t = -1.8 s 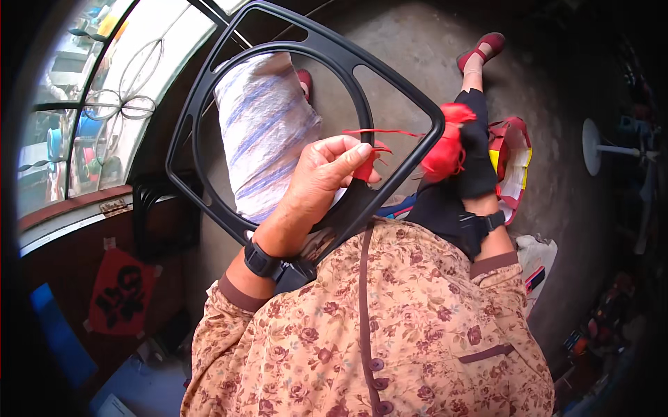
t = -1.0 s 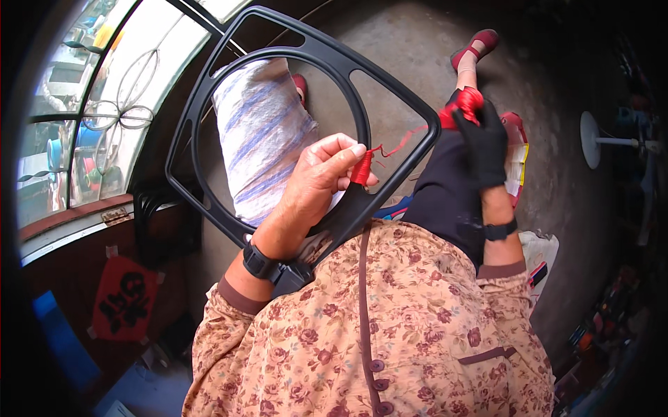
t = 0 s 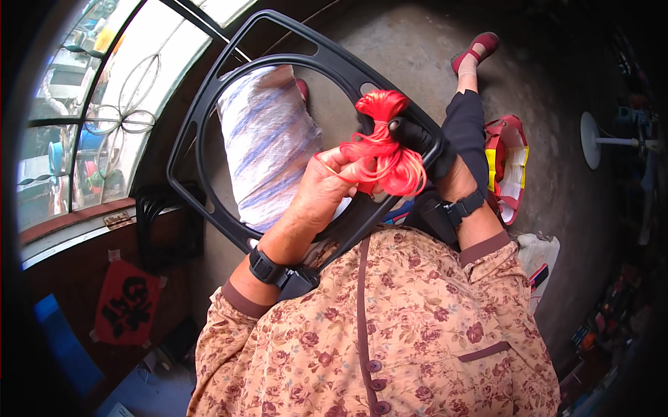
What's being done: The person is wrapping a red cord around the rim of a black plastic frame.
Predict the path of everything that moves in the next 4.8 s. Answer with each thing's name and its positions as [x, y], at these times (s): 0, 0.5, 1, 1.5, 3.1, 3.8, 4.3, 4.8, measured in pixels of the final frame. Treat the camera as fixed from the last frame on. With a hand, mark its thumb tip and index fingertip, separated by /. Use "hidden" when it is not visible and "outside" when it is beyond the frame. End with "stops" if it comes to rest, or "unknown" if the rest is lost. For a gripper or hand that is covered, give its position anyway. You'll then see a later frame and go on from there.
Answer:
black plastic frame with round opening: [349, 87] [360, 114] [360, 114] [345, 83] [361, 114] [342, 81] [357, 109] [360, 115]
bundle of red cord: [386, 149] [520, 171] [450, 116] [372, 157] [440, 136] [381, 157] [391, 143] [443, 183]
left hand: [369, 157]/[373, 162] [363, 149]/[367, 154] [359, 150]/[358, 152] [362, 160]/[370, 155] [362, 144]/[367, 153] [363, 157]/[377, 153] [363, 151]/[369, 163] [362, 149]/[368, 151]
right hand: [400, 127]/[374, 100] [536, 148]/[523, 135] [452, 118]/[460, 106] [380, 144]/[367, 114] [454, 124]/[451, 113] [376, 131]/[342, 114] [401, 138]/[382, 114] [437, 176]/[430, 162]

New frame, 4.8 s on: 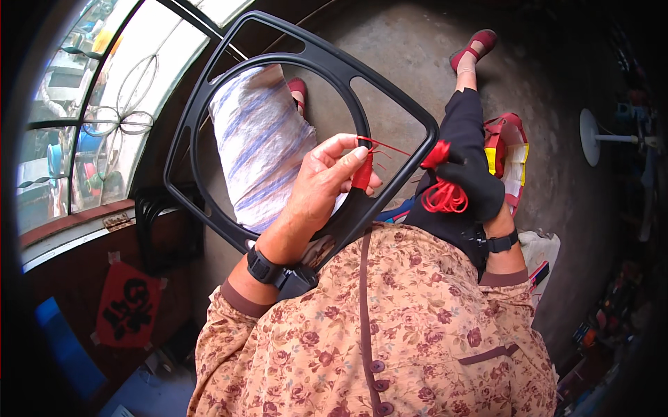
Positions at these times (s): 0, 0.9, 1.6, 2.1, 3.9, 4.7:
black plastic frame with round opening: [357, 114] [358, 120] [365, 117] [369, 104] [359, 122] [356, 97]
bundle of red cord: [443, 181] [503, 159] [357, 106] [400, 172] [458, 144] [375, 166]
left hand: [360, 148]/[366, 150] [361, 154]/[369, 158] [362, 168]/[372, 178] [375, 191]/[378, 193] [358, 160]/[363, 171] [362, 185]/[372, 183]
right hand: [437, 174]/[429, 160] [518, 144]/[503, 138] [396, 102]/[394, 91] [409, 111]/[349, 116] [473, 127]/[470, 113] [408, 141]/[375, 120]

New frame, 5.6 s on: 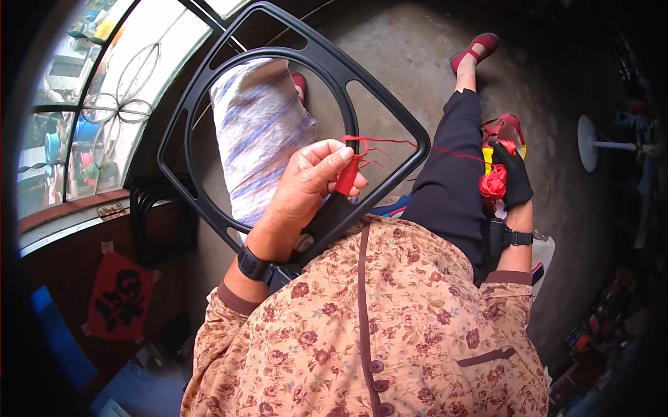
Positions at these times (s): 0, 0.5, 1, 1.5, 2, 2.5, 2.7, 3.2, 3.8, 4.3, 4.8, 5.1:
black plastic frame with round opening: [348, 113] [346, 110] [368, 114] [357, 87] [357, 115] [357, 112] [356, 111] [353, 112] [364, 111] [351, 84] [361, 113] [362, 113]
bundle of red cord: [496, 175] [502, 165] [324, 119] [387, 159] [392, 160] [472, 150] [506, 168] [501, 166] [318, 109] [386, 152] [389, 162] [391, 157]
left hand: [346, 148]/[354, 156] [341, 139]/[348, 147] [364, 163]/[367, 170] [357, 167]/[369, 167] [357, 156]/[360, 166] [356, 153]/[366, 164] [356, 153]/[367, 163] [349, 146]/[354, 152] [361, 163]/[363, 171] [361, 164]/[370, 164] [362, 160]/[367, 169] [360, 155]/[366, 167]
right hand: [500, 152]/[493, 145] [518, 142]/[510, 139] [374, 117]/[357, 104] [393, 135]/[364, 117] [395, 150]/[383, 135] [497, 123]/[482, 120] [523, 136]/[519, 154] [520, 134]/[505, 135] [370, 111]/[361, 81] [396, 113]/[355, 104] [396, 152]/[384, 132] [407, 146]/[388, 126]

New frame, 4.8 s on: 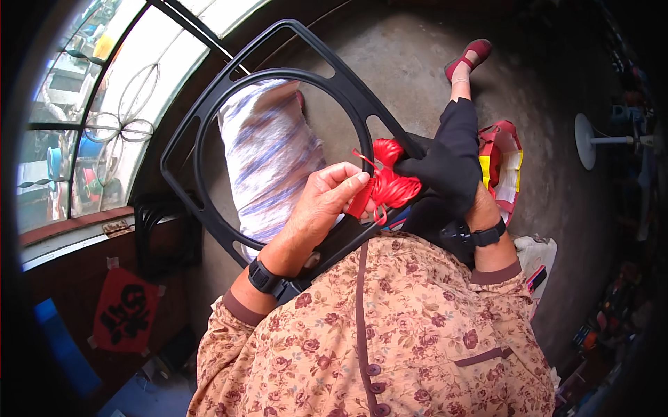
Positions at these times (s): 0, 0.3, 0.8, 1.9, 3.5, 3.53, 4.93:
black plastic frame with round opening: [362, 131] [363, 131] [359, 132] [357, 132] [356, 132] [354, 132] [347, 107]
bundle of red cord: [390, 177] [392, 172] [460, 153] [459, 124] [495, 158] [501, 160] [383, 169]
left hand: [365, 177]/[370, 185] [363, 172]/[369, 183] [360, 173]/[371, 183] [355, 163]/[363, 169] [357, 169]/[364, 174] [356, 167]/[364, 172] [364, 178]/[370, 176]
right hand: [397, 168]/[384, 149] [407, 160]/[388, 142] [472, 129]/[453, 117] [466, 125]/[469, 113] [494, 145]/[484, 130] [501, 147]/[491, 132] [380, 141]/[346, 119]

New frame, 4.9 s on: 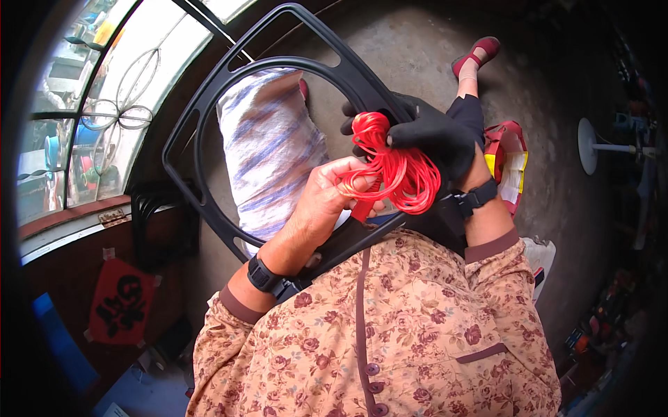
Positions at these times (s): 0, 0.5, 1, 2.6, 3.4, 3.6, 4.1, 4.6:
black plastic frame with round opening: [356, 99] [367, 127] [363, 127] stops
bundle of red cord: [392, 167] [395, 174] [483, 152] [451, 147] [421, 154] [421, 154] [420, 151] [416, 155]
left hand: [371, 175]/[376, 171] [365, 167]/[369, 173] [365, 163]/[371, 165] [349, 149]/[362, 160] [359, 159]/[367, 165] stops
right hand: [391, 137]/[356, 112] [410, 156]/[390, 150] [490, 147]/[484, 130] [476, 127]/[465, 119] [437, 141]/[433, 128] [439, 140]/[432, 129] [436, 142]/[432, 128] [432, 143]/[427, 131]

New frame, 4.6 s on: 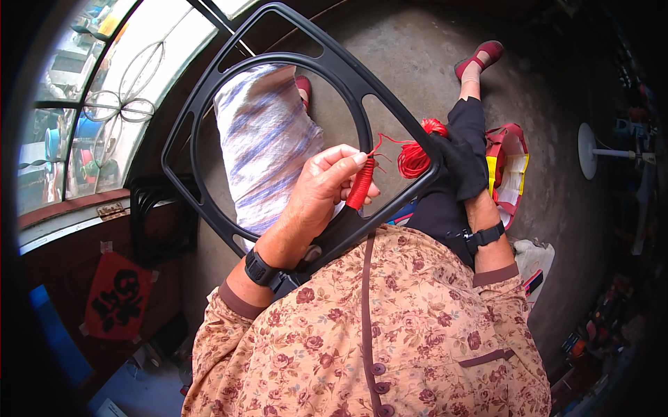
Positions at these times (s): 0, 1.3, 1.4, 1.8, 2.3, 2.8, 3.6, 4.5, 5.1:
black plastic frame with round opening: [361, 121] [383, 119] [385, 108] [377, 98] [362, 116] [369, 125] [380, 122] [375, 125] [373, 125]
bundle of red cord: [416, 154] [340, 123] [358, 154] [414, 164] [444, 194] [477, 174] [359, 107] [408, 174] [458, 181]
left hand: [358, 155]/[367, 162] [379, 170]/[386, 175] [380, 172]/[389, 177] [383, 175]/[387, 184] [365, 152]/[373, 153] [367, 159]/[368, 164] [373, 159]/[379, 171] [373, 160]/[380, 174] [361, 150]/[374, 163]
right hand: [433, 142]/[429, 130] [402, 140]/[387, 121] [394, 161]/[382, 135] [423, 147]/[384, 125] [442, 202]/[439, 187] [505, 152]/[485, 142] [398, 96]/[398, 84] [420, 168]/[405, 154] [471, 154]/[456, 146]

